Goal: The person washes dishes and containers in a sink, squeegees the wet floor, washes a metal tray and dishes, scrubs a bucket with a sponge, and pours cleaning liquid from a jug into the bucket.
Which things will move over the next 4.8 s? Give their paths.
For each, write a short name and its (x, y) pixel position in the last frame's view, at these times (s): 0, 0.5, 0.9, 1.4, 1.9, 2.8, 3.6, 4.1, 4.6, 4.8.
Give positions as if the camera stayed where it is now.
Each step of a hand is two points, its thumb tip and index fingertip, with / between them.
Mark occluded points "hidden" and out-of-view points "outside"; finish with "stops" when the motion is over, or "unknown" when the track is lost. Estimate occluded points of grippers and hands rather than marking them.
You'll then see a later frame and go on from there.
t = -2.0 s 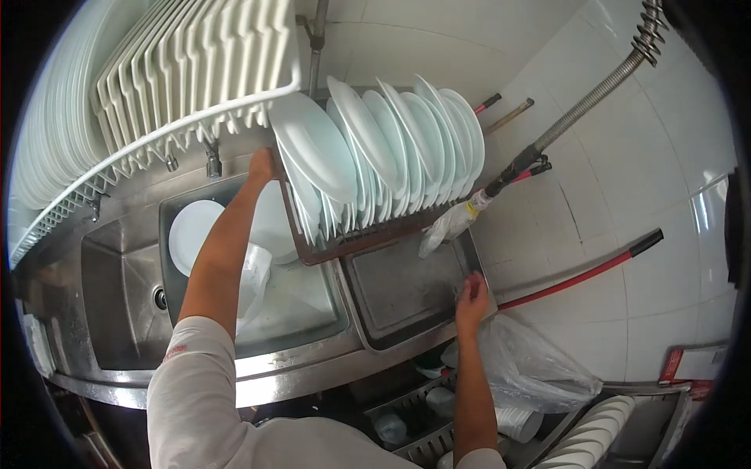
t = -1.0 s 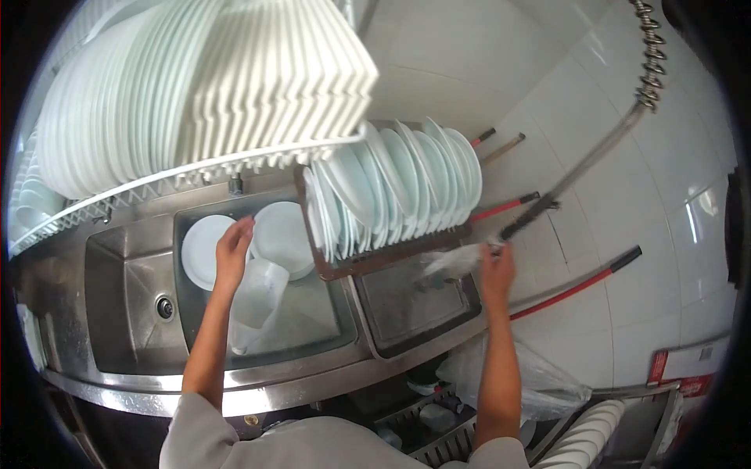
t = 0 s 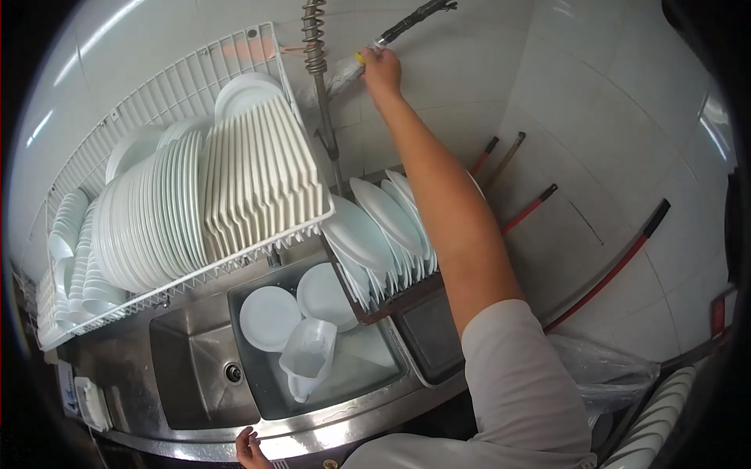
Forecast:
spray hose nozzle wrapped in plastic: (366, 56) (370, 78) stops
rectangular metal tray: (432, 335) (432, 335) (432, 335) (461, 323) (475, 329) (504, 267) (504, 329) (491, 334) (484, 377) (490, 377)
left hand: (251, 437)/(249, 429) (277, 418)/(276, 410) (355, 376)/(356, 368) (411, 341)/(405, 350) (420, 355)/(416, 364) (393, 270)/(391, 273) (439, 338)/(425, 355) (395, 328)/(389, 342) (405, 385)/(394, 400) (410, 384)/(402, 397)
right hand: (362, 50)/(369, 53) (368, 71)/(369, 74) (492, 175)/(493, 178) (505, 287)/(515, 295) (519, 295)/(532, 301) (544, 192)/(544, 190) (575, 257)/(589, 263) (562, 251)/(569, 253) (566, 314)/(579, 319) (562, 314)/(572, 314)

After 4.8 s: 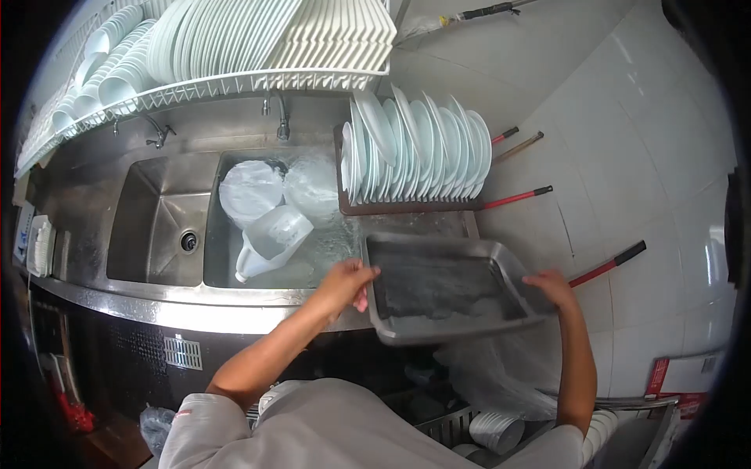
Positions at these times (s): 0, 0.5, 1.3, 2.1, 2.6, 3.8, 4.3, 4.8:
rectangular metal tray: (453, 287) (448, 231) (442, 241) (416, 279) (429, 275) (428, 263) (434, 256) (434, 253)
left hand: (378, 262)/(365, 276) (370, 206)/(360, 223) (346, 207)/(340, 224) (352, 272)/(347, 285) (281, 295)/(277, 293) (262, 293)/(246, 272) (256, 295)/(247, 280) (258, 296)/(249, 282)
right hand: (526, 276)/(534, 284) (532, 240)/(541, 253) (522, 241)/(531, 246) (496, 289)/(507, 289) (486, 295)/(496, 296) (431, 303)/(439, 298) (455, 297)/(473, 292) (449, 290)/(464, 282)

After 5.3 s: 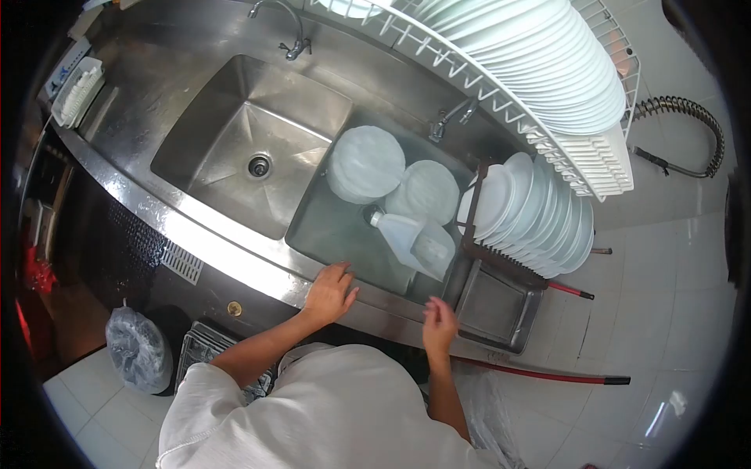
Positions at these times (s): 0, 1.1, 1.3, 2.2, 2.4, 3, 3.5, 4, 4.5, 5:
spray hose nozzle wrapped in plastic: (634, 150) (634, 150) (634, 150) (646, 141) (668, 180) (561, 295) (551, 288) stops
cut-open white plastic jug: (414, 244) (437, 260) (443, 281) stops
left hand: (355, 290)/(352, 276) (356, 292)/(354, 280) (358, 291)/(356, 280) (363, 291)/(360, 280) (363, 284)/(360, 274) (478, 159)/(476, 154) (479, 148)/(475, 140) (475, 149)/(471, 146) (471, 158)/(463, 171) (380, 224)/(375, 215)
right hand: (431, 307)/(432, 301) (398, 267)/(405, 259) (480, 262)/(477, 261) (644, 132)/(636, 133) (666, 175)/(659, 174) (554, 293)/(558, 296) (545, 285)/(548, 290) (539, 315)/(544, 310) (505, 345)/(504, 343) (443, 323)/(444, 318)

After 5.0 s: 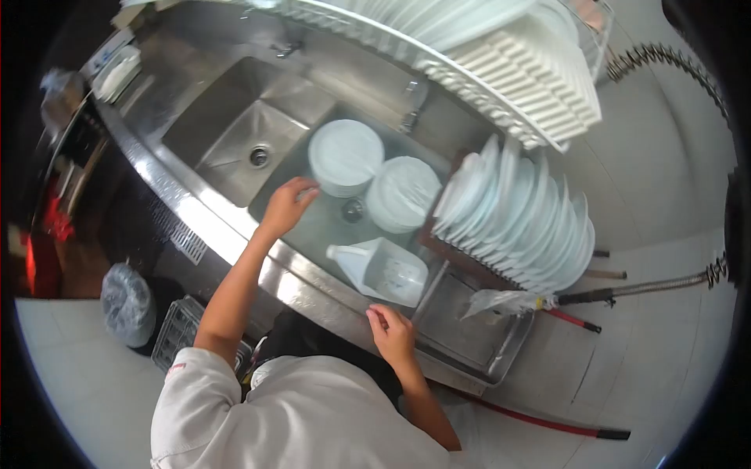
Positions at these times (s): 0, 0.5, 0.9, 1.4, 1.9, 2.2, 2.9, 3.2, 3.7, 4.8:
cut-open white plastic jug: (381, 270) (361, 268) (352, 228) (333, 217) (313, 207) stops
left hand: (314, 192)/(314, 186) (145, 291)/(149, 291) (188, 321)/(193, 324) (189, 346)/(196, 351) (155, 330)/(159, 335) (134, 281)/(137, 286) (131, 200)/(132, 201) (129, 206)/(130, 206) (119, 221)/(121, 220) (258, 282)/(269, 271)
right hand: (372, 314)/(375, 309) (340, 274)/(338, 249) (328, 242)/(330, 232) (201, 217)/(205, 203) (165, 209)/(176, 185) (157, 203)/(160, 188) (129, 302)/(139, 301) (117, 302)/(123, 301) (127, 324)/(130, 323) (347, 278)/(342, 277)

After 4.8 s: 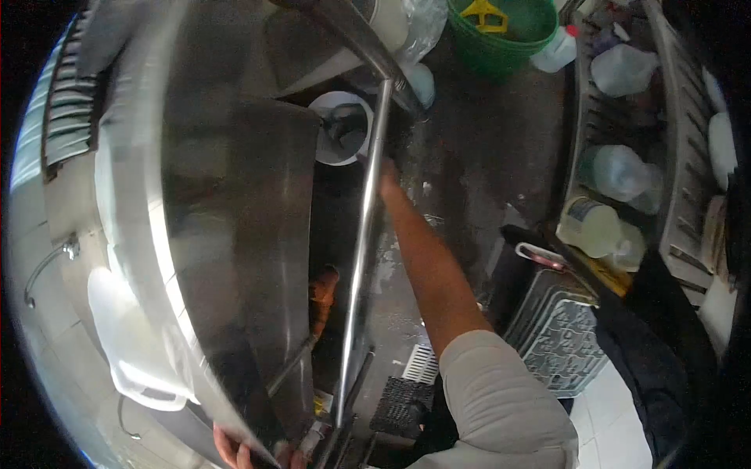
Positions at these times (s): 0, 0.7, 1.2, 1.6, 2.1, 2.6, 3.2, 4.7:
white plastic bucket: (341, 128) (465, 253) outside (205, 468) (184, 437) (184, 437) (184, 437) outside
scraper with green and black handle: hidden (173, 442) (173, 442) (173, 442) (173, 442) (173, 442) (173, 442) (153, 458)
left hand: (283, 454)/(249, 438) (296, 456)/(248, 439) outside outside outside outside outside outside
right hand: (361, 161)/(367, 167) (477, 303)/(486, 294) unknown

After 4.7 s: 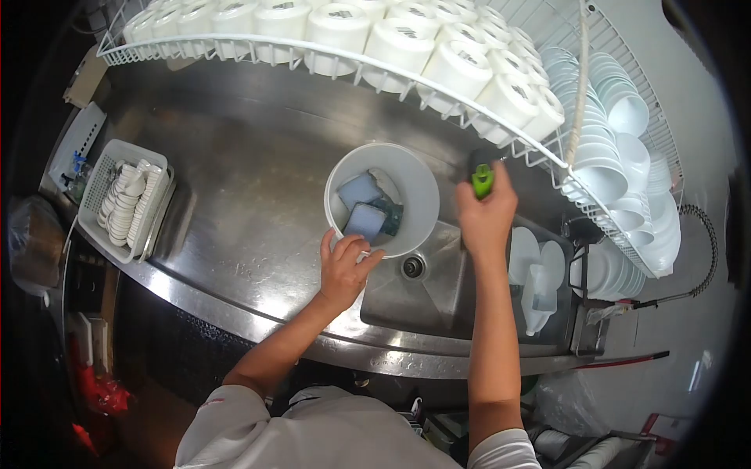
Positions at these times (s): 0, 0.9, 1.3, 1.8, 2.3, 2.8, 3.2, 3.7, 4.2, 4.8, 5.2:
white plastic bucket: (381, 200) (347, 237) stops
scraper with green and black handle: (482, 178) (413, 250) (420, 276) (452, 351) (447, 382) (436, 392) (451, 390) (457, 366) (478, 432) outside (362, 430)
blue sponge with green scouring pads: (366, 220) (366, 220) (362, 261) (385, 271) (365, 274) (373, 253) (421, 256) (505, 425) (480, 436) (403, 463) (375, 434)
left hand: (367, 262)/(380, 254) (348, 260)/(370, 233) (349, 238)/(357, 226) (356, 246)/(369, 245) (345, 255)/(351, 242) (361, 225)/(368, 219) (388, 220)/(389, 207) (459, 391)/(465, 384) (426, 405)/(442, 381) (377, 371)/(408, 368) (375, 369)/(402, 365)
right hand: (457, 178)/(469, 176) (412, 260)/(424, 254) (413, 278)/(428, 274) (442, 346)/(452, 342) (437, 376)/(444, 374) (438, 392)/(446, 390) (456, 390)/(465, 386) (462, 413)/(498, 369) (466, 436)/(474, 425) (391, 462)/outside (361, 426)/(376, 430)

